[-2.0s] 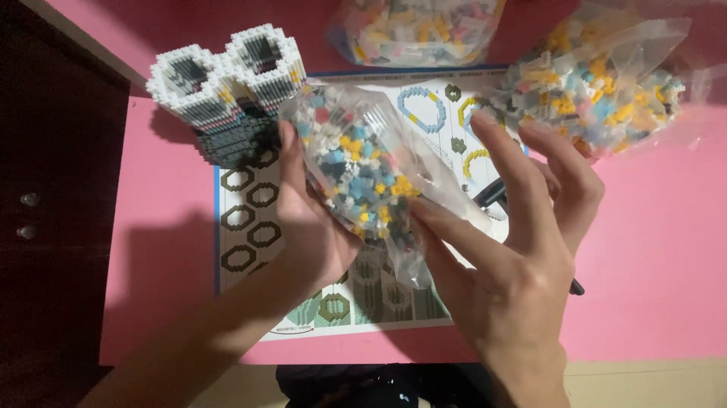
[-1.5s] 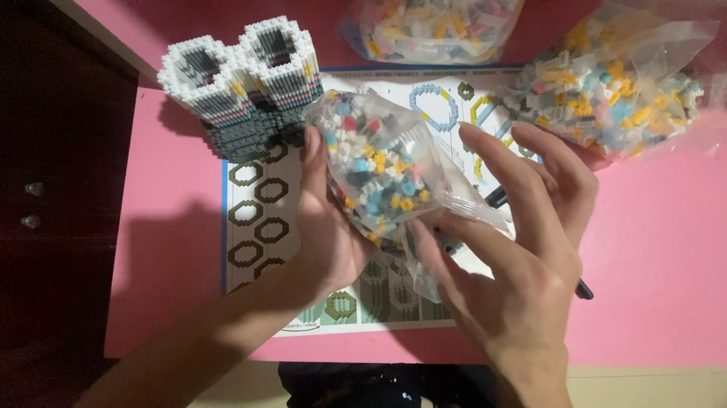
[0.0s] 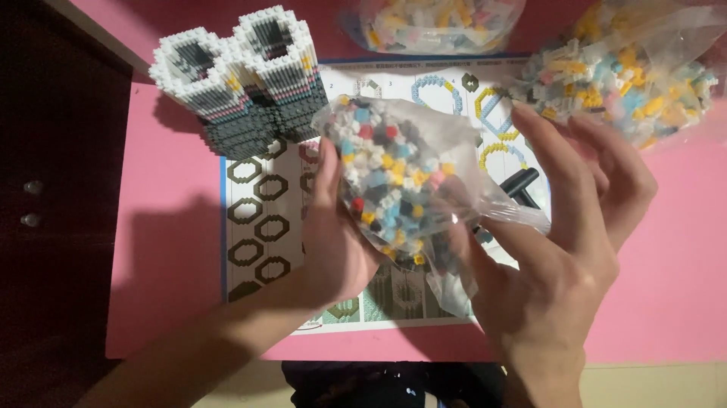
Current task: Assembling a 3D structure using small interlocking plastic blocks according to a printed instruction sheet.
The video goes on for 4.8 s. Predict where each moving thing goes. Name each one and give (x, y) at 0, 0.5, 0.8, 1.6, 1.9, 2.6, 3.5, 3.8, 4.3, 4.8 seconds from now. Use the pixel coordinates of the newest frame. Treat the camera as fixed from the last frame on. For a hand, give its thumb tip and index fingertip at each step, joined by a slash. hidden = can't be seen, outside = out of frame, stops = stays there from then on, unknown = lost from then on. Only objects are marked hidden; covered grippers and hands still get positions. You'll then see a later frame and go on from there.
tiny white block: hidden hidden hidden hidden hidden hidden hidden hidden (527, 224) (531, 243)
left hand: (324, 145)/(398, 129) (326, 147)/(401, 120) (318, 147)/(389, 118) (322, 153)/(387, 123) (324, 146)/(384, 120) (327, 152)/(392, 123) (330, 154)/(388, 126) (327, 158)/(377, 122) (303, 128)/(358, 108) (310, 135)/(350, 102)
right hand: (436, 190)/(468, 210) (433, 195)/(460, 189) (433, 207)/(465, 205) (420, 243)/(479, 251) (431, 233)/(480, 249) (421, 216)/(472, 232) (406, 218)/(454, 211) (406, 224)/(471, 255) (507, 221)/(532, 209) (537, 242)/(550, 236)

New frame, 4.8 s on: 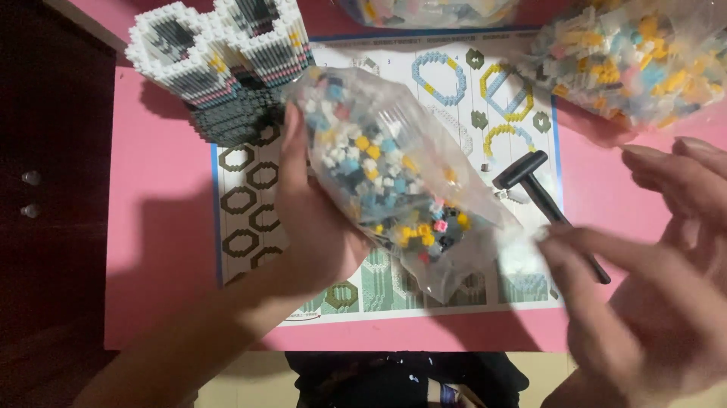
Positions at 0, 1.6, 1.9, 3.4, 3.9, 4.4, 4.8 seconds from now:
small clear bag of mixed blocks: (386, 176) (390, 169) (375, 163) hidden hidden hidden hidden
left hand: (300, 121)/(345, 84) (303, 134)/(366, 93) (285, 121)/(326, 79) (226, 261)/(225, 203) (209, 342)/(183, 293) (420, 266)/(398, 204) (416, 263)/(417, 199)
right hand: (547, 234)/(561, 227) (418, 210)/(491, 248) unknown

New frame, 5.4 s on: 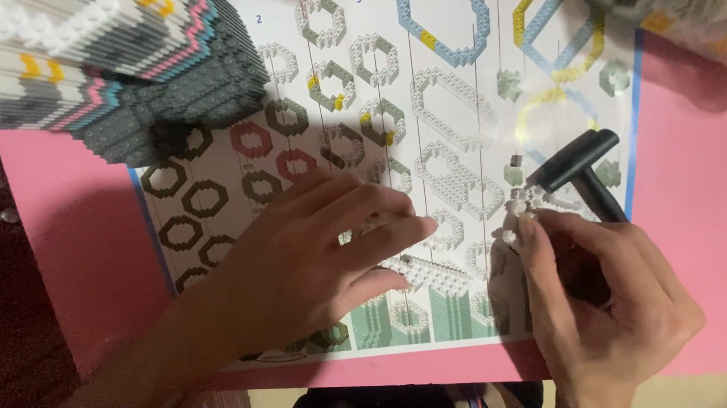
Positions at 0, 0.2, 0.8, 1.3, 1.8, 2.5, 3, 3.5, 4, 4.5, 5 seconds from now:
white block frame assembly: (415, 267) (415, 267) (415, 267) (415, 267) (412, 250) (368, 302) (400, 259) (396, 271) (417, 293) (479, 287) (483, 301)
tiny white block: (527, 215) (536, 225) (548, 243) (559, 258) (555, 269) (575, 257) (583, 277) (519, 349) (485, 366) (470, 333) (485, 335)
left hand: (409, 285)/(425, 230) (406, 282)/(434, 226) (405, 280)/(431, 220) (402, 281)/(428, 219) (385, 252)/(417, 191) (377, 263)/(420, 256) (384, 230)/(429, 237) (409, 310)/(425, 252) (414, 318)/(436, 274) (432, 312)/(430, 293) (442, 311)/(454, 321)
right hand: (527, 213)/(542, 226) (538, 234)/(543, 240) (560, 254)/(579, 258) (568, 261)/(566, 248) (562, 267)/(557, 256) (555, 256)/(577, 254) (573, 275)/(572, 258) (498, 361)/(518, 341) (477, 378)/(487, 360) (461, 347)/(472, 330) (477, 337)/(499, 323)

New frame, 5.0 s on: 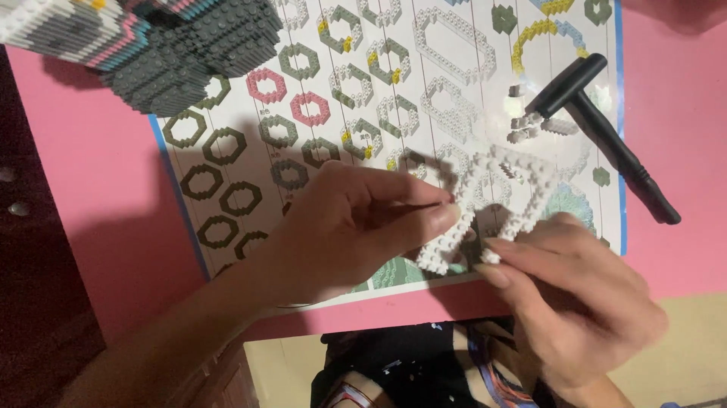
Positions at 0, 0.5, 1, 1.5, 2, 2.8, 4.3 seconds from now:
white block frame assembly: (486, 204) (488, 210) (477, 213) (474, 208) (469, 206) stops
tiny white block: (491, 256) (476, 245) (470, 244) (474, 239) (466, 242) (466, 243) (467, 251)
left hand: (449, 221)/(461, 235) (449, 235)/(462, 226) (454, 227)/(474, 244) (452, 222)/(475, 232) (450, 220)/(475, 230) (448, 222)/(475, 240) (451, 228)/(457, 272)
right hand: (483, 259)/(503, 244) (478, 250)/(500, 228) (474, 247)/(490, 228) (477, 240)/(488, 228) (476, 245)/(483, 222) (466, 245)/(477, 228) (480, 250)/(481, 242)

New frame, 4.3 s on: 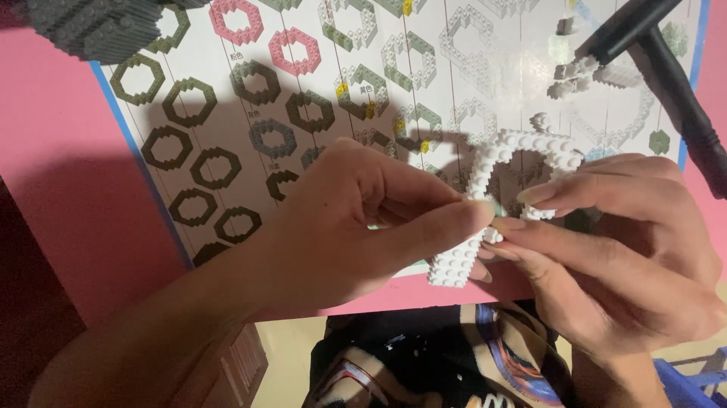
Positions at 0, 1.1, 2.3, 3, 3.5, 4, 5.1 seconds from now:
white block frame assembly: (502, 190) (488, 194) (488, 196) (488, 186) (492, 186) (520, 123) (529, 180)
tiny white block: (492, 236) (491, 242) hidden hidden (475, 226) (513, 288) (520, 226)
left hand: (484, 217)/(486, 269) (477, 220)/(456, 280) (473, 241)/(451, 290) (471, 212)/(465, 262) (467, 206)/(480, 245) (460, 186)/(497, 176) (489, 229)/(509, 199)

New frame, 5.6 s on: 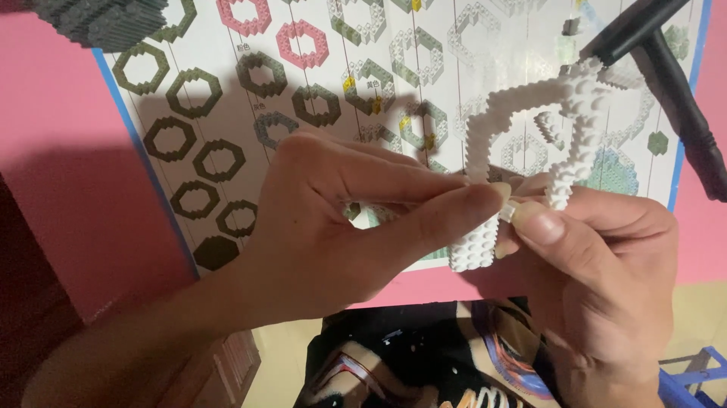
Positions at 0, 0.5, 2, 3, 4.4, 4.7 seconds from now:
white block frame assembly: (523, 153) (518, 163) (513, 158) (510, 176) (493, 122) (504, 95)
left hand: (488, 202)/(506, 188) (485, 208)/(502, 200) (480, 203)/(496, 200) (503, 223)/(429, 258) (442, 126)/(468, 80) (438, 106)/(468, 58)
right hand: (524, 211)/(519, 231) (521, 214)/(514, 236) (524, 219)/(521, 204) (480, 218)/(484, 209) (584, 91)/(590, 68) (577, 118)/(620, 69)

